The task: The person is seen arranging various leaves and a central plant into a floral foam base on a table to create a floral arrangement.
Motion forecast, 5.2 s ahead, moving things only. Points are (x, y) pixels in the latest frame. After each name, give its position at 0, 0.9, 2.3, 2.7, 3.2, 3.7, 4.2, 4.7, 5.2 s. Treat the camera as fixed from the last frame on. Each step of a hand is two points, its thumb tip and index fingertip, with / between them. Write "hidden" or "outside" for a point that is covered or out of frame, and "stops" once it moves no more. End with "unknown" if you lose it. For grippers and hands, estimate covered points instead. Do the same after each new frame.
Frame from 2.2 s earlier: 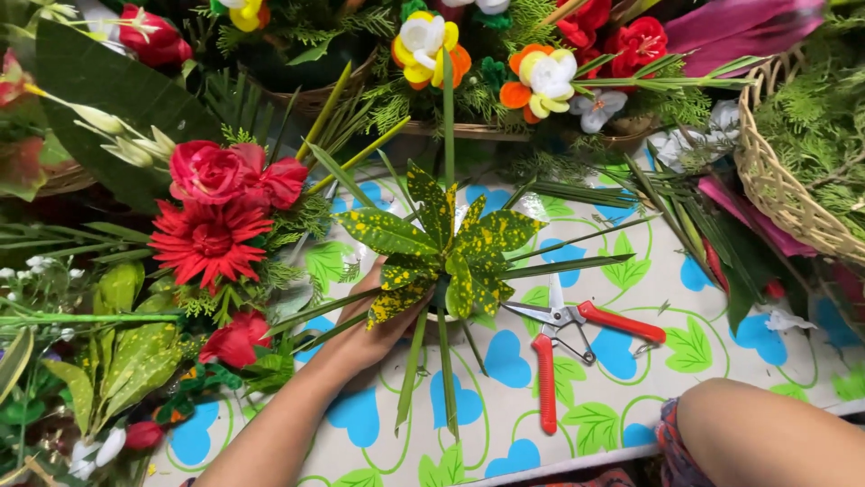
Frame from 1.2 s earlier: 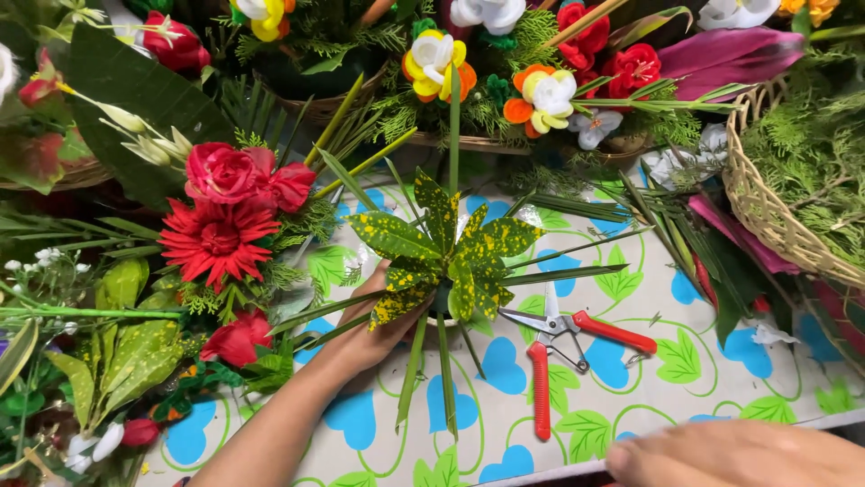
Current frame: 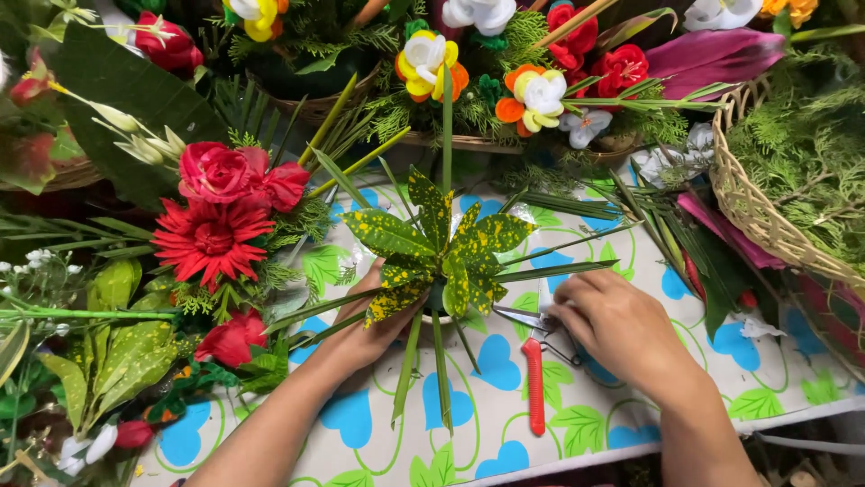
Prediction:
narrow green palm leaf strip: hidden hidden hidden (605, 200) (595, 203) (596, 238) (572, 253) stops
left hand: (424, 286)/(416, 292) (439, 303)/(432, 312) (435, 307)/(440, 302) (435, 305)/(436, 300) (436, 306)/(433, 305) (436, 306)/(428, 307) (429, 306)/(425, 311) (439, 301)/(431, 314) (439, 300)/(444, 296)
right hand: (552, 309)/(563, 303) (496, 311)/(530, 303) (569, 213)/(582, 206) (593, 211)/(589, 198) (587, 213)/(583, 204) (559, 251)/(571, 250) (531, 263)/(527, 253) (524, 265)/(522, 259) (523, 265)/(527, 265)

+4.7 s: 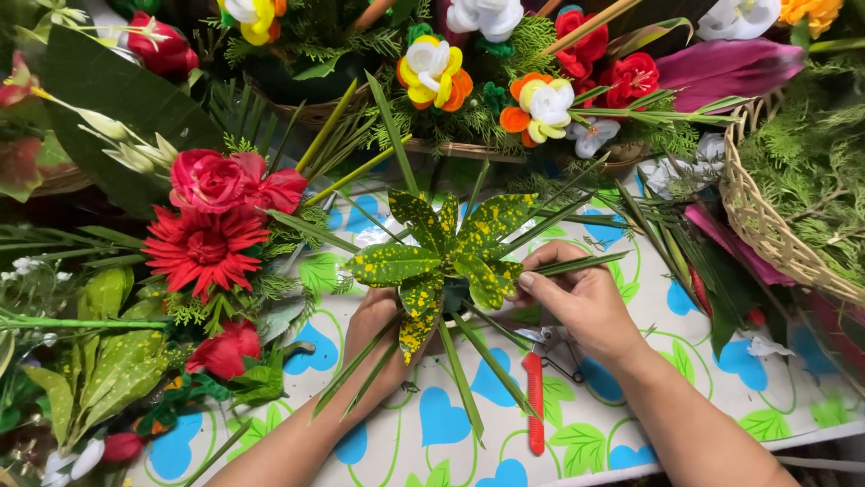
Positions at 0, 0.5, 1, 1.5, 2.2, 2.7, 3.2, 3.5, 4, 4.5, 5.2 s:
narrow green palm leaf strip: (570, 265) (571, 268) (572, 274) (578, 281) (567, 291) (576, 286) (570, 284) (566, 284) (562, 286) (557, 280) (555, 279)
left hand: (434, 315)/(425, 326) (435, 314)/(439, 309) (435, 316)/(439, 314) (426, 321)/(417, 319) (427, 318)/(413, 323) (425, 319)/(411, 324) (429, 320)/(416, 325) (424, 321)/(402, 330) (435, 316)/(425, 322) (440, 317)/(422, 318) (389, 330)/(380, 336)
right hand: (522, 278)/(520, 272) (522, 278)/(526, 278) (517, 282)/(525, 278) (522, 286)/(527, 286) (514, 292)/(517, 292) (521, 288)/(525, 289) (516, 289)/(519, 288) (514, 289)/(519, 287) (500, 299)/(504, 279) (502, 294)/(505, 287) (499, 303)/(500, 282)

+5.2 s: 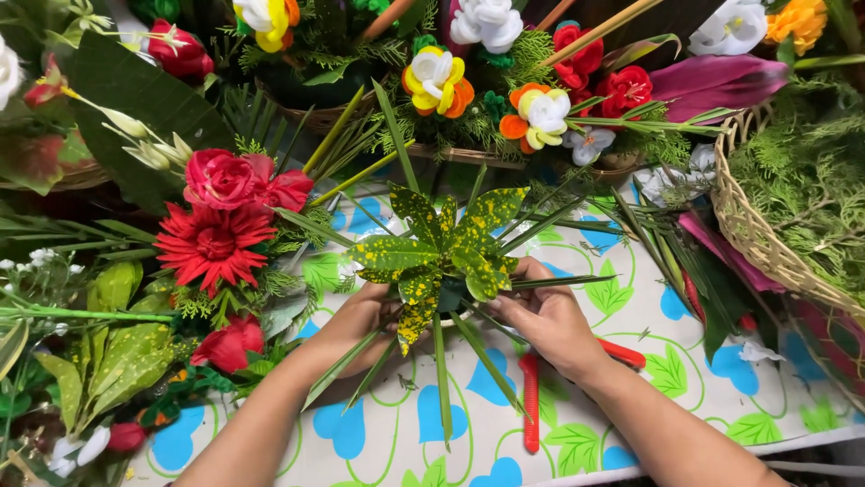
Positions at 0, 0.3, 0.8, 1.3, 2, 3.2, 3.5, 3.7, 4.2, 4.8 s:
left hand: (389, 329)/(381, 335) (380, 310)/(402, 313) (404, 299)/(397, 332) (389, 304)/(400, 296) (390, 304)/(385, 321) stops
right hand: (497, 304)/(498, 284) (494, 307)/(500, 287) (491, 306)/(497, 285) (487, 308)/(498, 288) (495, 307)/(500, 290) (488, 308)/(493, 284) (486, 310)/(487, 286) (494, 313)/(492, 292) (507, 278)/(517, 267) (534, 260)/(529, 260)

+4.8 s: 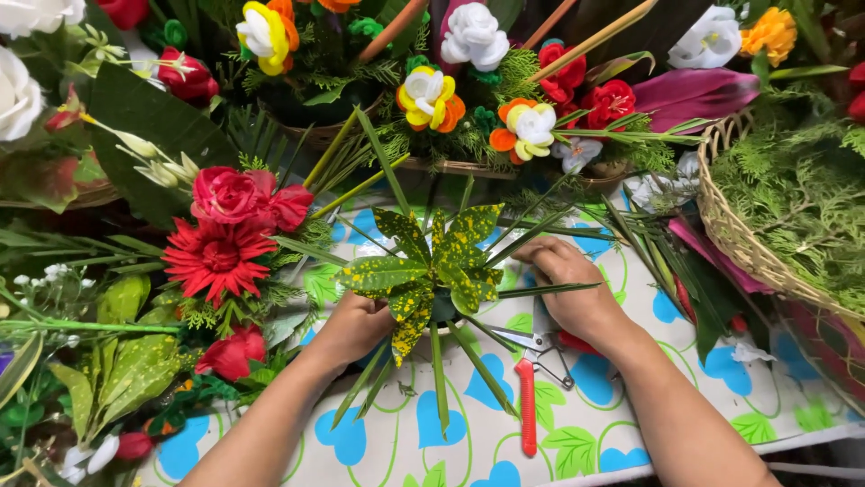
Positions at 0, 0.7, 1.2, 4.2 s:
left hand: (392, 310)/(390, 329) (388, 312)/(375, 331) (386, 317)/(363, 327) (375, 327)/(359, 330)
right hand: (529, 266)/(524, 266) (603, 305)/(585, 287) (799, 245)/(796, 187) (854, 193)/outside

